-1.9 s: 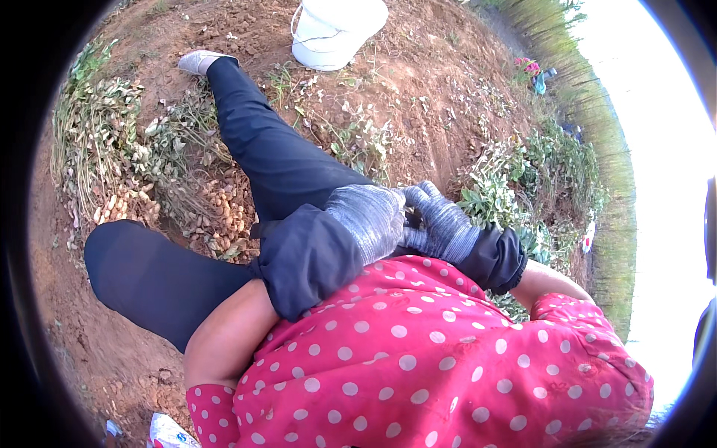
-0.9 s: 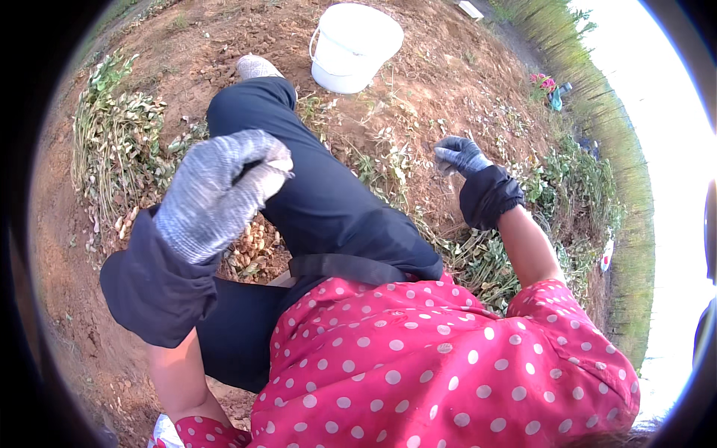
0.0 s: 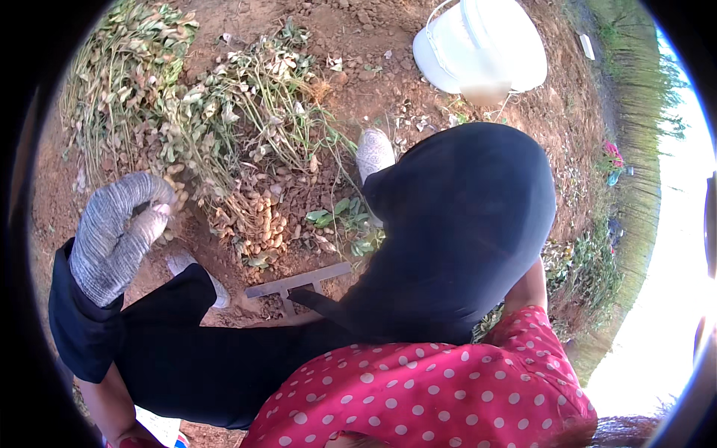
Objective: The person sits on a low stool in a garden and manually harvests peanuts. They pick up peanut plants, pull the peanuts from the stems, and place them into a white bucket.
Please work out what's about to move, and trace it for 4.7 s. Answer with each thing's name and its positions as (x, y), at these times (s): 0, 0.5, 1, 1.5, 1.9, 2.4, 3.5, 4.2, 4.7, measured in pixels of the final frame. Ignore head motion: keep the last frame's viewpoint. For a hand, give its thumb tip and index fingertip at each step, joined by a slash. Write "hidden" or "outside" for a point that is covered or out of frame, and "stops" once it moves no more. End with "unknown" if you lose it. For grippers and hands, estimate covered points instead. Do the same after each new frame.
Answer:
small leafy peanut plant: (286, 95) (286, 95) (276, 86) (239, 37) (134, 145) (177, 173) (226, 230) (203, 261) (193, 267)
left hand: (155, 219)/(161, 196) (153, 257)/(150, 229) (135, 245)/(133, 214) (109, 226)/(115, 183) (71, 173)/(92, 141) (113, 155)/(131, 130) (233, 170)/(235, 148) (184, 170)/(192, 151) (178, 191)/(194, 185)
right hand: (517, 138)/(510, 142) (323, 60)/(301, 57) (283, 138)/(279, 141) (176, 19)/outside (117, 239)/(108, 130) (151, 255)/(159, 184) (288, 68)/(293, 68) (201, 149)/(211, 99) (263, 112)/(240, 134)

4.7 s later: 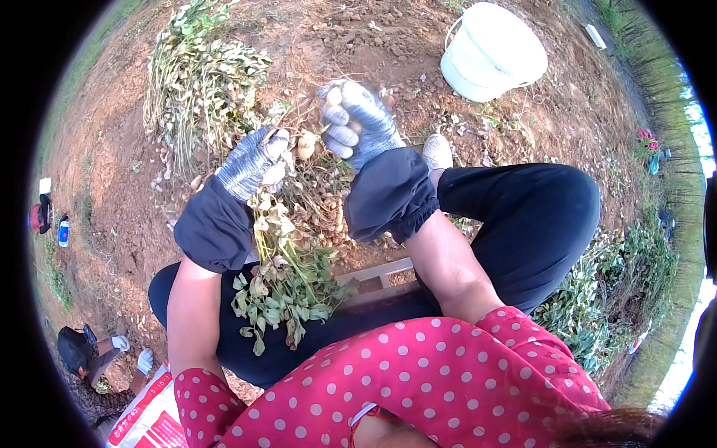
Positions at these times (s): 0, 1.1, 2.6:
small leafy peanut plant: (277, 224) (276, 220) (249, 174)
handful of peanut pods: (335, 99) (333, 138) (512, 13)
left hand: (288, 135)/(295, 144) (265, 127)/(301, 146) (245, 109)/(222, 92)
right hand: (350, 87)/(336, 100) (321, 109)/(316, 113) (513, 2)/(511, 10)

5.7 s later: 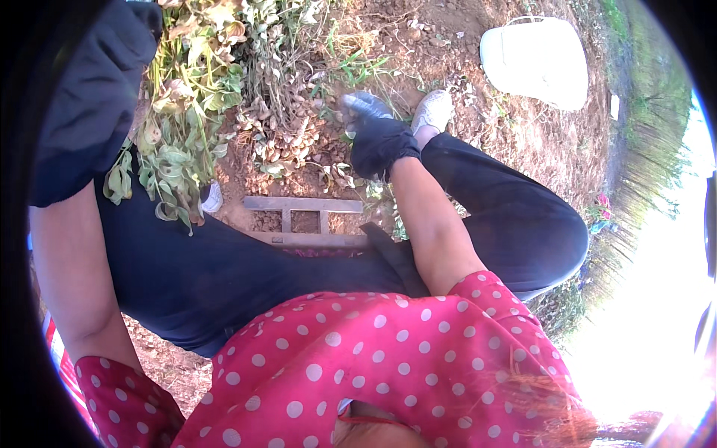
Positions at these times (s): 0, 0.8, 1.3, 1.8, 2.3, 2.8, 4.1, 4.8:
white plastic bucket: (534, 63) (534, 63) (534, 63) (534, 63) (534, 63) (534, 63) (534, 63) (558, 53)
small leafy peanut plant: (188, 90) (220, 5) (436, 29) (650, 270) hidden hidden hidden hidden
right hand: (344, 107)/(345, 105) (579, 38)/(567, 35) outside (670, 264)/(676, 263) (626, 286)/(657, 255) (642, 309)/(685, 265) (621, 76)/(645, 76) (529, 71)/(537, 64)

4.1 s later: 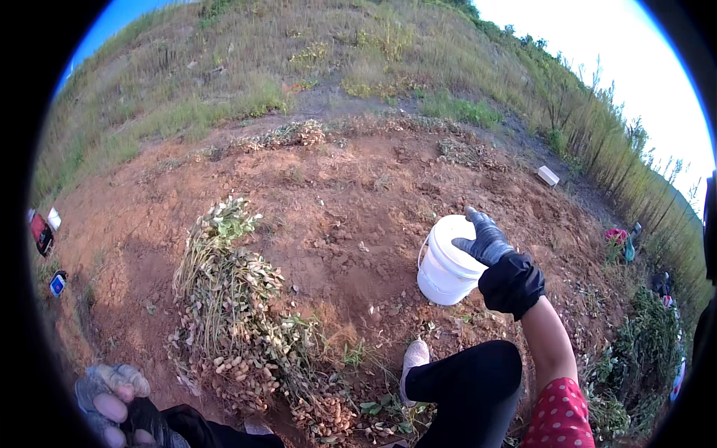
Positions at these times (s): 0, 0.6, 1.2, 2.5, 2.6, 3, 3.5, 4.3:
white plastic bucket: (451, 260) (445, 258) (353, 276) (345, 284) stops
peanut plant bunch with many pods: (308, 381) (308, 381) (308, 381) (308, 373) (313, 371) (321, 355) (341, 324) (332, 318)
tangled peanut plant bunch: hidden hidden hidden hidden hidden (267, 347) (280, 354) (245, 322)
right hand: (456, 244)/(469, 210) (445, 284)/(448, 272) (362, 317)/(361, 308) (322, 363)/(321, 359) (319, 360)/(317, 357) (336, 340)/(324, 335) (375, 319)/(362, 310) (339, 298)/(339, 292)

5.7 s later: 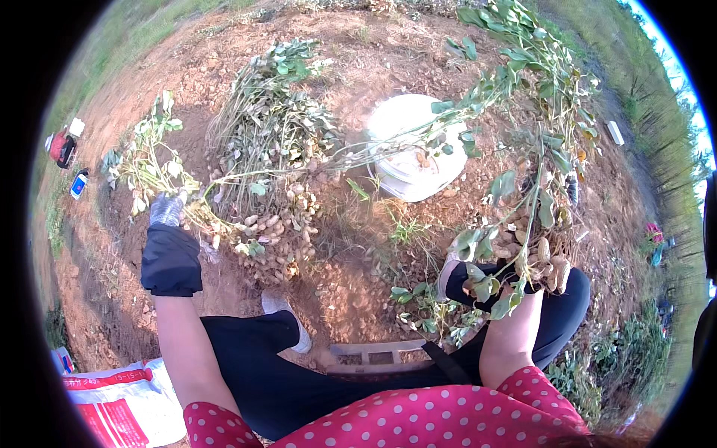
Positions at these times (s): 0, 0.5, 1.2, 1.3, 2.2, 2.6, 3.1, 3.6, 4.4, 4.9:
peanut plant bunch with many pods: (543, 179) (436, 197) (394, 259) (378, 225) (336, 198) (349, 215) (300, 201) (332, 214) (290, 211) (253, 192)
tangled peanut plant bunch: (190, 196) (275, 184) hidden hidden hidden hidden hidden hidden hidden hidden
loose leafy peanut stem: hidden hidden hidden hidden (463, 150) (463, 150) (463, 150) (463, 150) (424, 162) (405, 218)
left hand: (185, 191)/(175, 188) (252, 200)/(239, 157) (332, 246)/(339, 185) (326, 191)/(341, 138) (334, 195)/(332, 182) (345, 206)/(346, 194) (298, 170)/(314, 172) (341, 206)/(340, 192) (278, 205)/(294, 194) (222, 199)/(255, 192)
right hand: (548, 227)/(523, 204) (456, 148)/(436, 145) (425, 180)/(397, 158) (400, 206)/(386, 166) (351, 227)/(365, 191) (387, 189)/(386, 177) (335, 304)/(300, 297) (341, 234)/(360, 202) (426, 175)/(425, 165) (343, 238)/(342, 231)

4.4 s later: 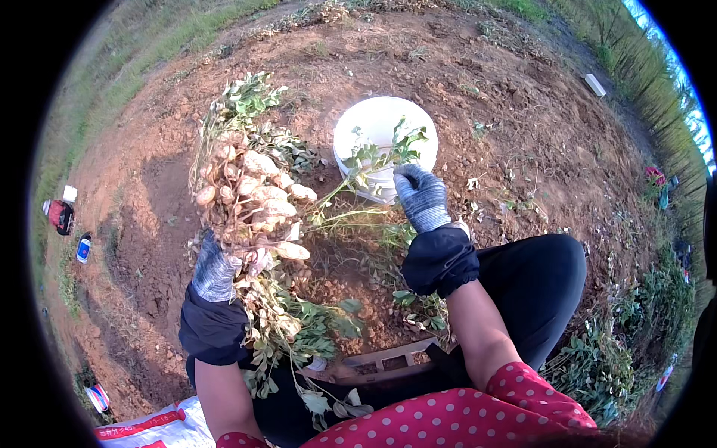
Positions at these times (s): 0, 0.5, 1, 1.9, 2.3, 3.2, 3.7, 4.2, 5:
peanut plant bunch with many pods: (258, 246) (223, 236) (260, 246) (320, 244) (302, 204) (276, 193) (275, 198) (301, 189) (291, 188)
loose leafy peanut stem: (375, 170) (378, 226) hidden hidden hidden hidden hidden hidden hidden
left hand: (243, 244)/(260, 230) (197, 249)/(226, 235) (245, 237)/(278, 232) (311, 252)/(311, 227) (299, 212)/(283, 192) (272, 199)/(276, 186) (277, 204)/(267, 189) (312, 195)/(306, 186) (297, 200)/(285, 184)
right hand: (389, 179)/(387, 170) (330, 255)/(329, 249) (329, 200)/(320, 197) (343, 172)/(329, 165) (323, 143)/(314, 139) (347, 122)/(347, 116) (357, 125)/(352, 134) (325, 161)/(330, 178) (324, 197)/(306, 185)

